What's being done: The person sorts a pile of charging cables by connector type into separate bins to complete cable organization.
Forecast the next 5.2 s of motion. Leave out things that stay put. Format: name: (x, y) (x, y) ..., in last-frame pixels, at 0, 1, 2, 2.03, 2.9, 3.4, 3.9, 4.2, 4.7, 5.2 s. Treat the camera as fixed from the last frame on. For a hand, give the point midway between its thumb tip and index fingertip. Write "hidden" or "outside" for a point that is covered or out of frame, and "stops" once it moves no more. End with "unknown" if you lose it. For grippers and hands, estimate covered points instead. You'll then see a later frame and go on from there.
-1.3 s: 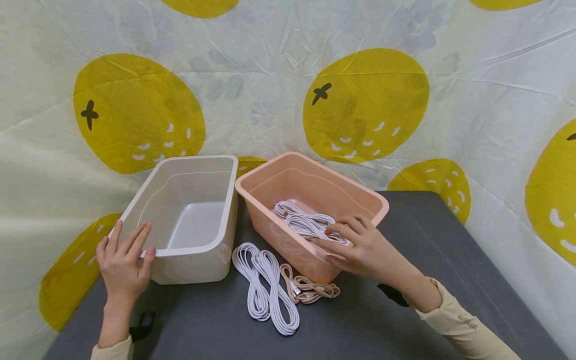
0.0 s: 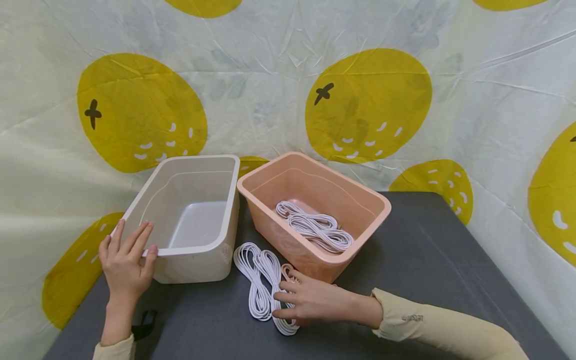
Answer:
coiled white cable: (277, 291) (278, 292) (275, 291) (275, 291) (270, 301) (267, 305) (263, 298) (259, 286) (282, 240) (313, 205)
right hand: (289, 321) (287, 319) (280, 313) (280, 314) (272, 320) (266, 325) (263, 325) (259, 318) (273, 271) (293, 231)

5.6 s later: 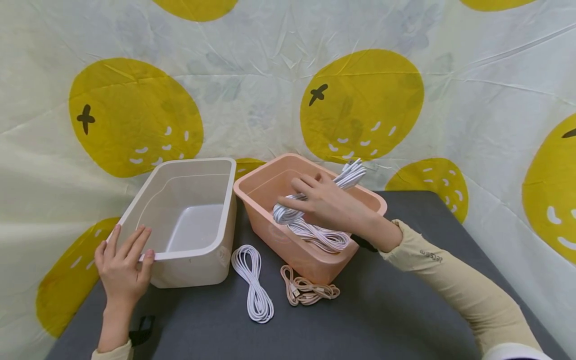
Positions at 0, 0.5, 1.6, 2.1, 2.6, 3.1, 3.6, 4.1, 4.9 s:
coiled white cable: (319, 193) (319, 183) (300, 213) stops
right hand: (295, 209) (293, 194) (292, 185) (303, 187) (316, 200) (318, 218) (312, 237) (296, 261) (263, 299)

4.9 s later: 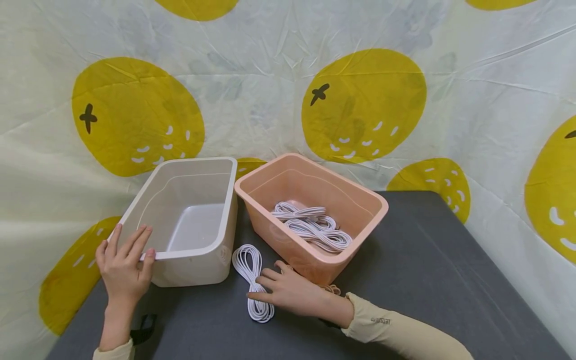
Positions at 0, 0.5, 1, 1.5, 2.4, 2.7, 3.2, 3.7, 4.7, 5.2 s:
coiled white cable: (254, 284) (254, 284) (254, 285) (255, 293) (258, 294) (255, 291) (254, 282) (259, 268) (313, 218) (322, 202)
right hand: (264, 298) (260, 310) (260, 313) (257, 325) (258, 331) (254, 331) (254, 326) (254, 309) (290, 249) (296, 223)

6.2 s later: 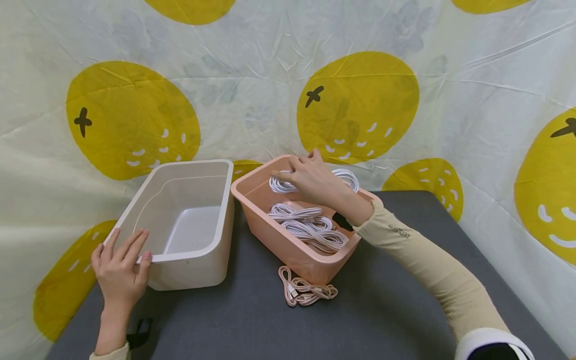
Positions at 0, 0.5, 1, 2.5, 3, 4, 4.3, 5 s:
coiled white cable: (314, 182) (315, 184) (308, 221) stops
right hand: (282, 185) (286, 180) (297, 183) (308, 230) (310, 251) (295, 297) (296, 302) (286, 301)

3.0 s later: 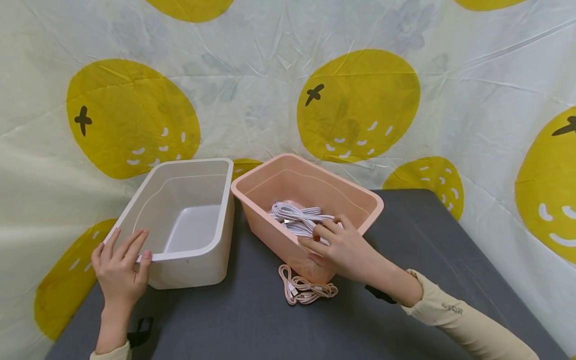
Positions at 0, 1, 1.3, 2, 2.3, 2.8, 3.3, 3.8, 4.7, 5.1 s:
small coiled pink cable: (290, 285) (290, 285) (290, 285) (289, 283) (284, 283) (277, 288) (274, 291) (271, 297) (261, 281) (263, 267)
right hand: (311, 250) (295, 296) (296, 301) (287, 300) (283, 300) (277, 300) (273, 292) (268, 300) (264, 282) (269, 269)

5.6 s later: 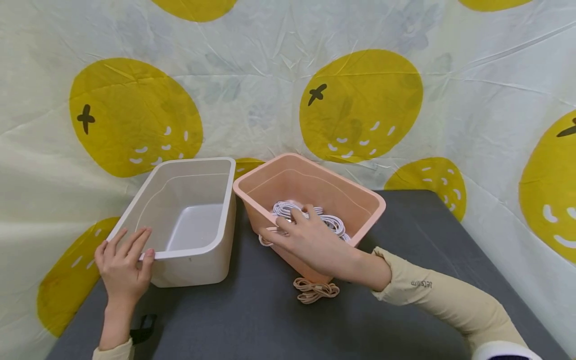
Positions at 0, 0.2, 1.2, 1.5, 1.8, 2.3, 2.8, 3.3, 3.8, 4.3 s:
small coiled pink cable: (273, 235) (271, 226) (226, 197) (215, 198) (206, 201) (199, 203) (183, 244) stops
right hand: (279, 236) (278, 226) (231, 194) (221, 196) (208, 197) (199, 200) (203, 198) (221, 187) (249, 191) (265, 210)

